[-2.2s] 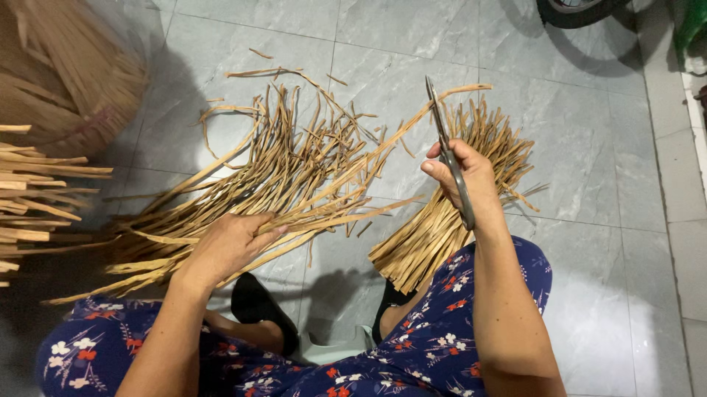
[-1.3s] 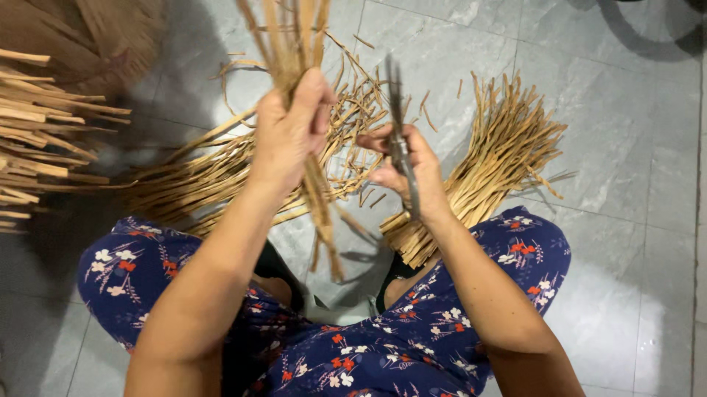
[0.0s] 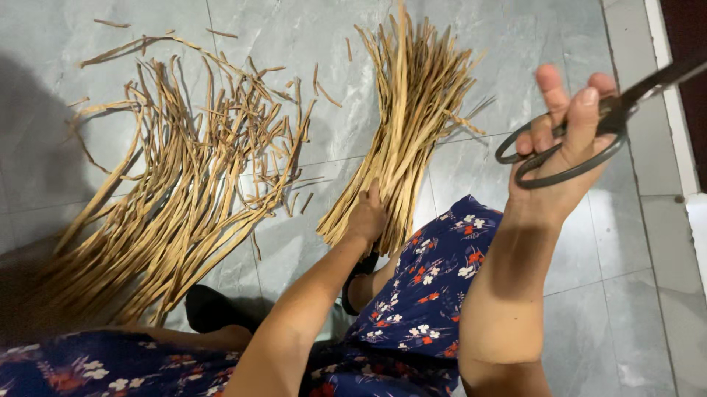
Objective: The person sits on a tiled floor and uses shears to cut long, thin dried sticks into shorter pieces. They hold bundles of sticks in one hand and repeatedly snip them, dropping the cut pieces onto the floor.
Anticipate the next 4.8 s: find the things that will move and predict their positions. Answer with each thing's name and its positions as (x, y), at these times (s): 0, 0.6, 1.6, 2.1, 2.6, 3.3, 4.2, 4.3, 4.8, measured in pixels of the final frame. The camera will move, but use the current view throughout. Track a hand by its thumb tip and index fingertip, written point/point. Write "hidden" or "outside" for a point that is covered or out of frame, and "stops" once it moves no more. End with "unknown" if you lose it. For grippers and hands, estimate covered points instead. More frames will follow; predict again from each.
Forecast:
large metal shears: (608, 119) (547, 107) (457, 105) (320, 42) (343, 127) (371, 94) (363, 108) (363, 104) (358, 104)
single curved dried stick: (188, 44) (188, 44) (189, 65) (364, 98) (304, 166) hidden hidden hidden hidden
bundle of dried sticks: hidden hidden hidden hidden hidden (193, 254) (224, 230) (209, 220) (116, 209)
left hand: (382, 211)/(372, 180) (371, 215)/(360, 201) (294, 110)/(301, 92) (344, 158)/(343, 156) (292, 239)/(268, 190) (145, 258)/(146, 259) (215, 263)/(203, 254) (208, 257)/(190, 245) (142, 222)/(120, 206)
right hand: (597, 89)/(597, 79) (533, 92)/(527, 86) (441, 125)/(434, 104) (286, 143)/(294, 97) (310, 129)/(317, 114) (348, 73)/(350, 75) (333, 103)/(340, 93) (333, 102)/(343, 94) (327, 104)/(336, 95)

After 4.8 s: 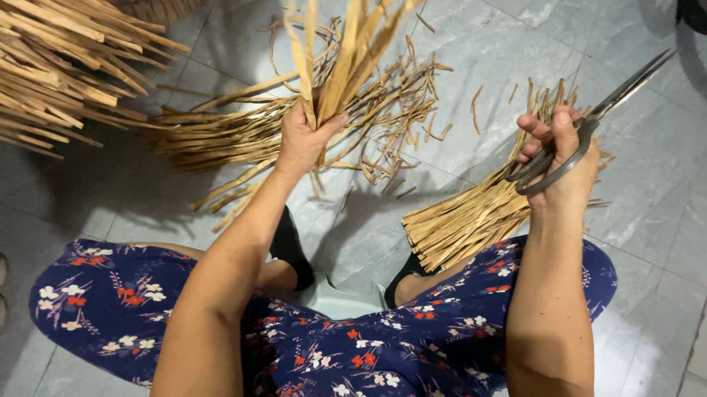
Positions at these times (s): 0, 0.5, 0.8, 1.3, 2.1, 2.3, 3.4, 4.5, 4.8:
large metal shears: (583, 127) (587, 131) (587, 129) (569, 129) (488, 179) (462, 182) (477, 176) (512, 177) (662, 201)
bundle of dried sticks: (329, 99) (298, 124) (312, 149) (321, 109) (356, 77) (366, 75) (360, 67) (326, 57) (281, 43)
left hand: (340, 120)/(332, 100) (333, 154)/(330, 147) (340, 172)/(338, 166) (340, 138)/(342, 127) (390, 100)/(389, 83) (397, 102)/(393, 79) (386, 57)/(384, 64) (352, 50)/(346, 41) (299, 25)/(296, 24)
right hand: (564, 113)/(562, 113) (567, 115)/(566, 114) (566, 117)/(564, 115) (547, 119)/(545, 117) (432, 184)/(463, 163) (420, 188)/(448, 166) (428, 184)/(456, 169) (461, 181)/(488, 169) (631, 183)/(652, 179)

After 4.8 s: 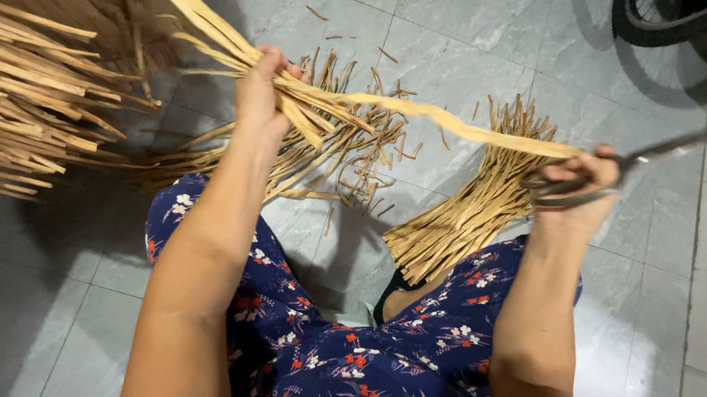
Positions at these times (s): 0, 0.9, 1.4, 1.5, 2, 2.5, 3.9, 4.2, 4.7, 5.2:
large metal shears: (613, 171) (493, 153) (442, 173) (443, 168) (471, 162) (421, 161) (354, 250) (421, 199) (449, 179) (479, 168)
bundle of dried sticks: (260, 66) (360, 104) (347, 101) (339, 97) (337, 93) (344, 92) (302, 114) (281, 116) (330, 133) (338, 132)
left hand: (274, 49)/(272, 49) (379, 121)/(387, 126) (370, 110)/(377, 108) (367, 101)/(365, 102) (380, 98)/(372, 101) (379, 98)/(381, 108) (318, 81)/(326, 88) (306, 87)/(299, 82) (334, 143)/(327, 120) (340, 148)/(328, 130)
right hand: (584, 158)/(603, 153) (450, 155)/(473, 143) (404, 182)/(421, 167) (409, 174)/(426, 161) (429, 156)/(450, 147) (389, 165)/(408, 150) (347, 278)/(350, 256) (399, 211)/(405, 181) (419, 191)/(437, 159) (448, 174)/(468, 149)

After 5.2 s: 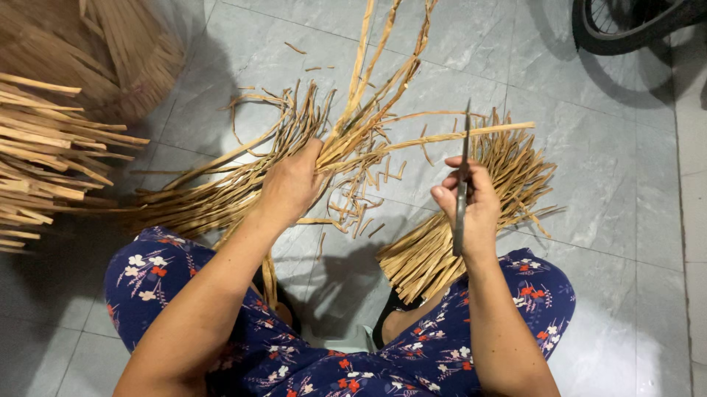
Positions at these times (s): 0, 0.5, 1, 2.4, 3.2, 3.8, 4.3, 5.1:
large metal shears: (462, 182) (470, 175) (402, 193) (428, 184) (439, 175) (423, 185) (418, 185) (441, 178)
bundle of dried sticks: (326, 157) (313, 153) (311, 151) (318, 155) (331, 163) (322, 160) (330, 168) (291, 148)
left hand: (329, 172)/(316, 155) (307, 171)/(299, 156) (308, 171)/(298, 155) (310, 175)/(302, 158) (316, 179)/(312, 165) (307, 171)/(307, 158) (313, 176)/(317, 166) (285, 170)/(280, 150)
right hand: (433, 190)/(450, 164) (440, 185)/(452, 168) (382, 212)/(397, 186) (404, 191)/(412, 177) (412, 184)/(423, 170) (402, 197)/(409, 182) (395, 199)/(404, 183) (418, 183)/(424, 174)

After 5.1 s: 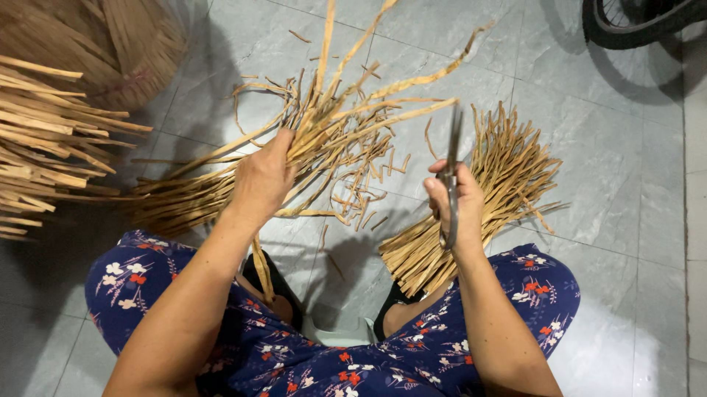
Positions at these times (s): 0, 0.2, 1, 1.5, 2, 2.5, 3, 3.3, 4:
large metal shears: (451, 176) (468, 168) (460, 168) (420, 185) (434, 176) (456, 170) (465, 167) (470, 167) (470, 163)
bundle of dried sticks: (300, 141) (299, 142) (308, 152) (302, 148) (318, 161) (312, 157) (311, 157) (316, 180) (314, 181)
left hand: (293, 163)/(289, 143) (291, 165)/(286, 142) (315, 168)/(304, 154) (311, 163)/(308, 146) (324, 173)/(323, 157) (318, 174)/(318, 156) (316, 175)/(315, 159) (319, 198)/(323, 186) (314, 198)/(318, 185)
right hand: (428, 181)/(434, 171) (448, 169)/(447, 163) (437, 171)/(440, 165) (394, 190)/(404, 172) (408, 182)/(418, 174) (430, 172)/(440, 163) (444, 167)/(447, 162) (449, 166)/(454, 156) (450, 164)/(451, 162)

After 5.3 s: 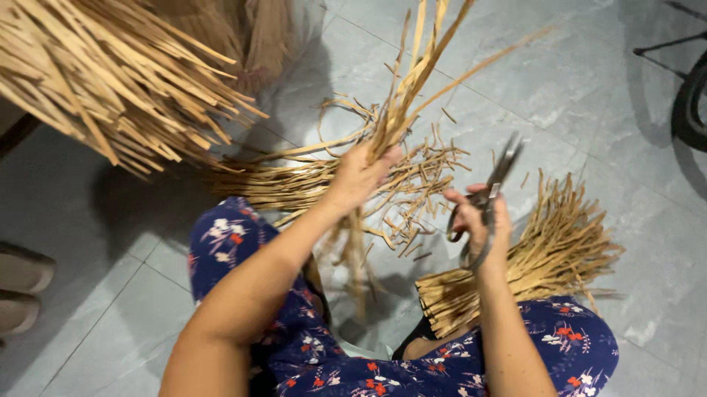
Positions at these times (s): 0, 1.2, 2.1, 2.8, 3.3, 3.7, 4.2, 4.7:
large metal shears: (489, 198) (614, 230) outside (610, 254) (593, 217) (587, 198) (607, 207) (620, 216)
bundle of dried sticks: (378, 149) (566, 230) (504, 254) hidden hidden hidden hidden hidden
bundle of dried sticks: hidden hidden hidden (332, 179) (332, 179) (326, 184) (339, 163) (345, 147)
left hand: (398, 154)/(399, 152) (495, 276)/(501, 241) (473, 298)/(473, 262) (334, 200)/(332, 189) (309, 205)/(305, 171) (300, 195)/(298, 188) (327, 193)/(322, 178) (342, 176)/(339, 167)
right hand: (463, 204)/(474, 189) (577, 212)/(598, 208) outside (645, 237)/(628, 234) (605, 197)/(598, 198) (579, 185)/(574, 183) (601, 190)/(595, 191) (613, 198)/(606, 200)

